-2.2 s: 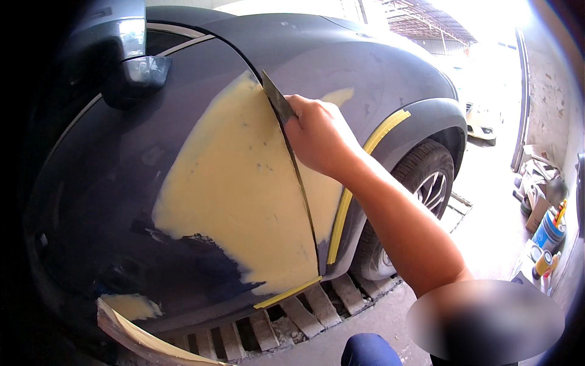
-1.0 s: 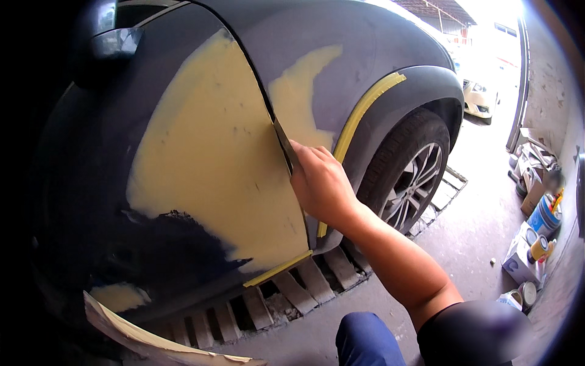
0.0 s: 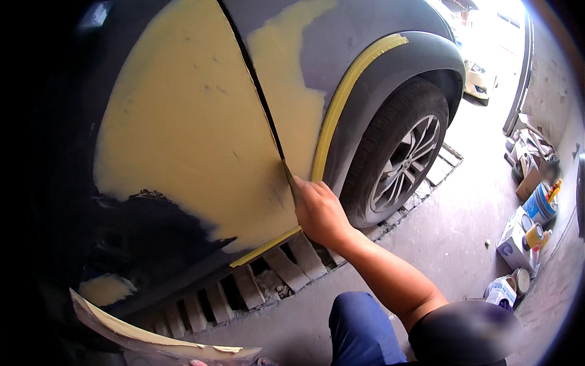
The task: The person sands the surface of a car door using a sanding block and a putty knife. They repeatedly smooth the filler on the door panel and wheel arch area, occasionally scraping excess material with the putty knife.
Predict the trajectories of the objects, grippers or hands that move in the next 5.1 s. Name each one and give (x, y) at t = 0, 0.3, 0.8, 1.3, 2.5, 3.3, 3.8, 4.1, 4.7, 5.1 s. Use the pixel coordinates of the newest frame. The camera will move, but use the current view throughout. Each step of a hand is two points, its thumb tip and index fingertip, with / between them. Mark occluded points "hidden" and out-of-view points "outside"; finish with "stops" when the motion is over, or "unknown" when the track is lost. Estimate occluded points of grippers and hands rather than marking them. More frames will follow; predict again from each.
small metal putty scraper: (292, 183) (295, 201) (298, 217) (280, 289) (306, 115) (328, 185) (298, 331) (317, 275) (340, 217) (350, 214)
wide metal spreader with yellow filler: (146, 342) (147, 342) (142, 338) (155, 324) (161, 345) (169, 342) (174, 339) (162, 339) (143, 338) (147, 338)
left hand: (191, 359)/(184, 355) (188, 360)/(179, 356) (182, 360)/(173, 353) (192, 349)/(179, 339) (195, 363)/(187, 356) unknown
right hand: (302, 202)/(296, 178) (305, 215)/(300, 193) (307, 239)/(303, 218) (306, 309)/(293, 287) (324, 149)/(294, 127) (331, 209)/(312, 194) (317, 339)/(299, 329) (325, 293)/(318, 276) (340, 241)/(346, 217) (345, 237)/(353, 213)

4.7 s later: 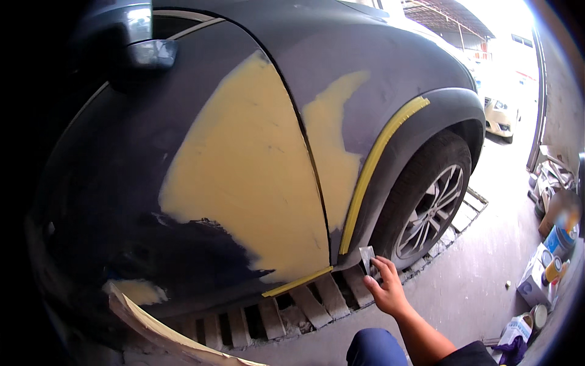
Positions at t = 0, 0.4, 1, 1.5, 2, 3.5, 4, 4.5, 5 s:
small metal putty scraper: (368, 260) (377, 258) (375, 172) (393, 256) (383, 285) (320, 299) (362, 210) (354, 211) (356, 217)
wide metal spreader with yellow filler: (165, 340) (170, 342) (168, 343) (175, 351) (178, 350) (172, 335) (187, 342) stops
left hand: outside/(207, 361) (214, 365)/(209, 362) (210, 365)/(207, 360) outside/(198, 363) outside/(200, 362) outside/(210, 357) stops
right hand: (366, 281)/(373, 261) (371, 277)/(380, 257) (371, 200)/(383, 167) (396, 268)/(393, 250) (380, 299)/(384, 283) (331, 320)/(321, 303) (375, 229)/(353, 222) (360, 227)/(342, 223) (361, 234)/(346, 228)

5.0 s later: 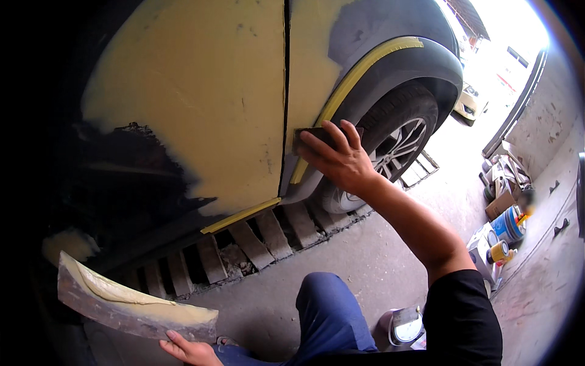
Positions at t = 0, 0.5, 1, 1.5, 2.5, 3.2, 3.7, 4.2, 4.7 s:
small metal putty scraper: (318, 141) (317, 146) (324, 136) (327, 122) (330, 88) (273, 213) (231, 271) (343, 72) (326, 56)
wide metal spreader with yellow filler: (128, 308) (128, 309) (128, 307) (130, 305) (131, 305) (127, 259) (114, 238) (86, 273) (104, 275)
left hand: (166, 333)/(160, 325) (166, 333)/(162, 326) (167, 332)/(162, 325) (168, 331)/(164, 324) (170, 331)/(165, 323) (194, 321)/(187, 313) (206, 320)/(202, 311) (137, 308)/(125, 295) (129, 289)/(123, 281)
right hand: (321, 162)/(305, 152) (321, 165)/(304, 155) (328, 158)/(310, 147) (334, 144)/(311, 135) (347, 110)/(315, 101) (293, 246)/(268, 222) (259, 290)/(229, 278) (360, 102)/(333, 81) (337, 79)/(309, 70)

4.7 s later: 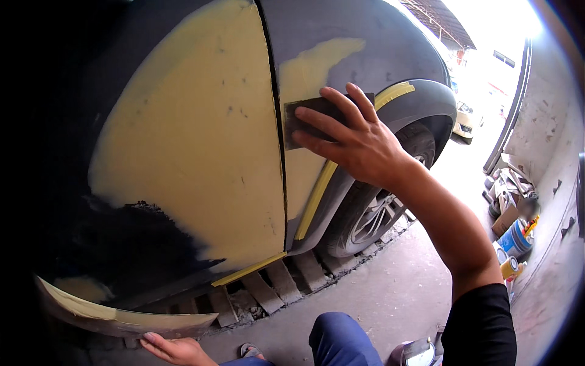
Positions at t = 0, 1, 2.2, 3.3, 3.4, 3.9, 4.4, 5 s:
small metal putty scraper: (317, 121) (335, 91) (336, 105) (324, 153) (316, 156) (338, 183) (239, 286) (334, 74)
wide metal spreader with yellow filler: (119, 319) (120, 315) (123, 313) (122, 316) (122, 313) (113, 301) (145, 249) (112, 293)
left hand: (145, 334)/(138, 326) (146, 331)/(140, 325) (148, 329)/(141, 321) (144, 330)/(138, 324) (145, 329)/(139, 323) (183, 343)/(170, 328) (227, 341)/(213, 326) (153, 323)/(145, 313)
right hand: (330, 144)/(301, 138) (351, 113)/(314, 107) (341, 143)/(324, 107) (343, 176)/(312, 165) (339, 178)/(306, 168) (348, 220)/(334, 189) (269, 316)/(241, 301) (335, 110)/(330, 75)

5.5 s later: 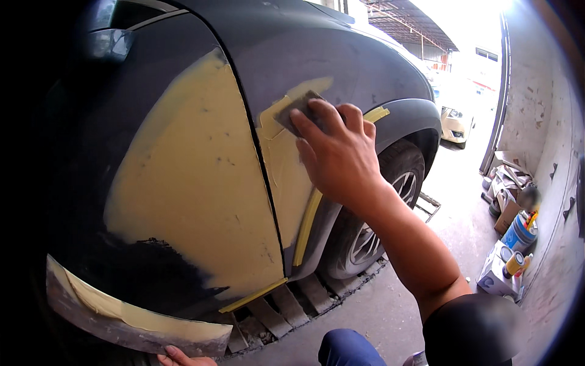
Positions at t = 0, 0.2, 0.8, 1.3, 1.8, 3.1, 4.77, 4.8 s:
small metal putty scraper: (301, 113) (284, 113) (297, 127) (303, 127) (313, 106) (327, 123) (308, 173) (308, 180)
right hand: (303, 146)/(293, 116) (292, 143)/(281, 114) (301, 151)/(290, 122) (306, 151)/(296, 123) (315, 131)/(308, 104) (328, 141)/(326, 116) (302, 198)/(305, 171) (301, 204)/(304, 176)

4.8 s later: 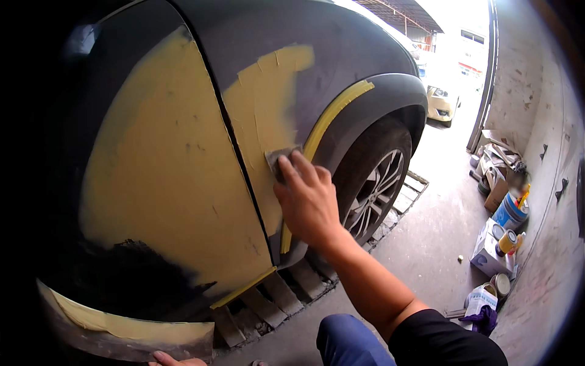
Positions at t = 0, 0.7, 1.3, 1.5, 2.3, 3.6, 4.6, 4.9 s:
small metal putty scraper: (286, 163) (282, 194) (312, 222) (304, 216) (262, 282) (259, 194) (259, 212) (261, 211)
wide metal spreader with yellow filler: (119, 332) (120, 335) (122, 343) (115, 299) (130, 266) outside outside outside
left hand: (153, 352)/(146, 346) (152, 352)/(144, 349) (154, 358)/(141, 348) (178, 350)/(165, 335) (198, 336)/(191, 327) outside stops
right hand: (281, 189)/(282, 159) (281, 218)/(280, 190) (321, 207)/(300, 197) (311, 238)/(301, 215) (282, 305)/(268, 280) (248, 202)/(265, 197) (251, 217)/(267, 212) (249, 218)/(266, 213)

